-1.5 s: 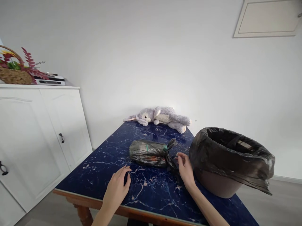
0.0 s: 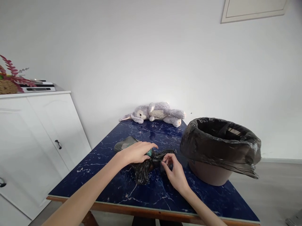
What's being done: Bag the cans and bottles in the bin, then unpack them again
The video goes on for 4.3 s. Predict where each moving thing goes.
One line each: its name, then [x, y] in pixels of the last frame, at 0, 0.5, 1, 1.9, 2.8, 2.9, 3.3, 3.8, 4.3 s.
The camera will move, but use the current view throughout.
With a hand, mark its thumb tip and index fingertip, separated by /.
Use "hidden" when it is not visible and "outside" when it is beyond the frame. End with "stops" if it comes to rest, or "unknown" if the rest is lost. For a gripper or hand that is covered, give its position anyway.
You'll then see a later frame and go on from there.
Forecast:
black plastic bag: [140, 162] [142, 164] [144, 170] [145, 173] [145, 173] [145, 175] [143, 178] [141, 181] [142, 180]
left hand: [149, 157]/[158, 148] [143, 145]/[150, 143] [147, 153]/[154, 151] [151, 156]/[159, 155] [130, 146]/[136, 138] [135, 170]/[147, 170] [135, 200]/[140, 205] [130, 177]/[132, 180] [142, 196]/[139, 179]
right hand: [164, 160]/[164, 161] [157, 162]/[160, 167] [160, 172]/[161, 167] [155, 178]/[159, 174] [165, 208]/[153, 206] [165, 211]/[154, 212] [173, 219]/[155, 198] [163, 218]/[152, 207] [156, 209]/[150, 174]

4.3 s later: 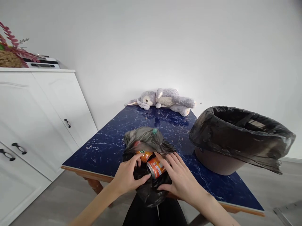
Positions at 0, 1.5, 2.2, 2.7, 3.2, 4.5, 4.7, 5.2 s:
black plastic bag: [147, 160] [153, 152] [151, 154] [153, 142] [147, 153] [147, 155] [149, 157] [152, 150]
orange soda can: [144, 156] [106, 138] [103, 134] [110, 127] stops
orange soda can: [156, 167] [156, 167] [153, 152] [165, 160] [79, 164] [99, 134] [98, 131] [98, 131]
clear bottle with teal cap: hidden hidden hidden hidden hidden hidden [168, 154] [172, 185]
left hand: [147, 173]/[144, 159] [114, 142]/[104, 139] [111, 144]/[100, 137] [154, 170]/[159, 150] [84, 163]/[73, 153] [108, 137]/[89, 131] [117, 152]/[111, 145] [175, 201]/[171, 164]
right hand: [159, 186]/[156, 156] [163, 160]/[159, 149] [156, 155]/[159, 151] [160, 168]/[162, 150] [160, 169]/[154, 159] [161, 152]/[162, 153] [167, 155]/[169, 156] [173, 189]/[172, 172]

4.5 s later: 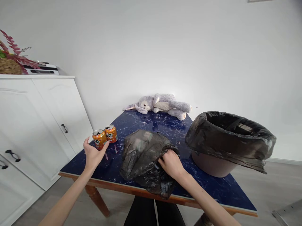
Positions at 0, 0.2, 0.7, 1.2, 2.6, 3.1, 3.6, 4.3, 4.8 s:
black plastic bag: [146, 160] [148, 162] [150, 154] [150, 164] [151, 161] [155, 167] stops
clear bottle with teal cap: hidden [166, 158] [170, 187] [81, 149] [92, 138] stops
clear bottle with teal cap: hidden hidden hidden hidden hidden [174, 155] [152, 178] [110, 143] [112, 142]
left hand: [108, 142]/[89, 137] [117, 157]/[111, 150] [172, 203]/[168, 167] [88, 148]/[73, 137] [95, 154]/[72, 140] [155, 185]/[160, 159] [159, 186]/[154, 164] [119, 144]/[107, 139] [120, 158]/[109, 150]
right hand: [159, 157]/[160, 158] [165, 159]/[167, 161] [169, 189]/[168, 174] [167, 180]/[158, 172] [167, 149]/[163, 146] [177, 163]/[177, 157] [164, 193]/[160, 169] [167, 170]/[165, 163] [168, 170]/[165, 164]

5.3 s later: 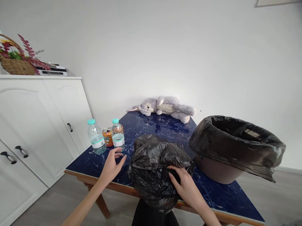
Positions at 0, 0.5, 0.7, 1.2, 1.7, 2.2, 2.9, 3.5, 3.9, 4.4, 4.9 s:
black plastic bag: [158, 171] [158, 171] [158, 173] [158, 171] [161, 178] [164, 179] [155, 167] [168, 168] [168, 168] [167, 167] [161, 162]
left hand: [126, 155]/[122, 150] [125, 152]/[124, 146] [125, 151]/[123, 145] [132, 154]/[134, 150] [140, 158]/[146, 154] [148, 156]/[150, 149] [139, 156]/[135, 147] [132, 186]/[138, 160] [130, 162]/[133, 160] [143, 174]/[155, 169] [137, 185]/[143, 165]
right hand: [171, 173]/[167, 168] [171, 173]/[167, 167] [174, 172]/[169, 167] [184, 176]/[176, 158] [199, 175]/[179, 161] [197, 199]/[179, 177] [173, 201]/[161, 192] [203, 180]/[201, 184] [196, 200]/[197, 182] [160, 174]/[159, 157] [167, 164]/[166, 152]

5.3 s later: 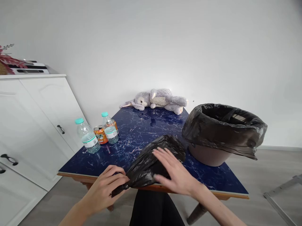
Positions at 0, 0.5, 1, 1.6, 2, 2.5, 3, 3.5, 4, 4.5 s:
black plastic bag: [154, 162] [160, 162] [161, 160] [154, 163] [150, 162] [154, 157] [154, 154] [161, 145] [166, 136] [177, 126]
left hand: [126, 184]/[130, 183] [154, 184]/[146, 144] [153, 161]/[158, 151] [146, 187]/[150, 164] [135, 167]/[138, 164] [152, 171]/[155, 153] [150, 171]/[154, 153] [140, 159]/[141, 149] [140, 160]/[141, 153] [141, 160]/[141, 155]
right hand: [155, 177]/[152, 153] [159, 163]/[156, 158] [166, 155]/[165, 139] [159, 184]/[155, 155] [161, 164]/[158, 164] [155, 147]/[155, 149] [146, 166]/[148, 152] [159, 149]/[161, 141] [155, 147]/[162, 140] [171, 132]/[179, 129]

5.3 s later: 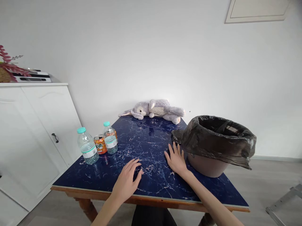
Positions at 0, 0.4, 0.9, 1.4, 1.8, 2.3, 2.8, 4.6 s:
brown bin with black liner: [216, 146] [216, 146] [214, 145] [196, 143] [177, 140] [162, 138] [162, 141] [158, 144]
left hand: [141, 172]/[142, 166] [142, 171]/[143, 165] [142, 171]/[143, 166] [142, 171]/[143, 166] [141, 171]/[143, 165] [141, 172]/[143, 167] [116, 162]/[119, 160] [126, 110]/[125, 110]
right hand: [166, 153]/[170, 145] [205, 178]/[202, 175] [217, 168]/[217, 161] [202, 169]/[201, 158] [188, 171]/[187, 158] [179, 159]/[176, 150] [180, 145]/[169, 144] unknown

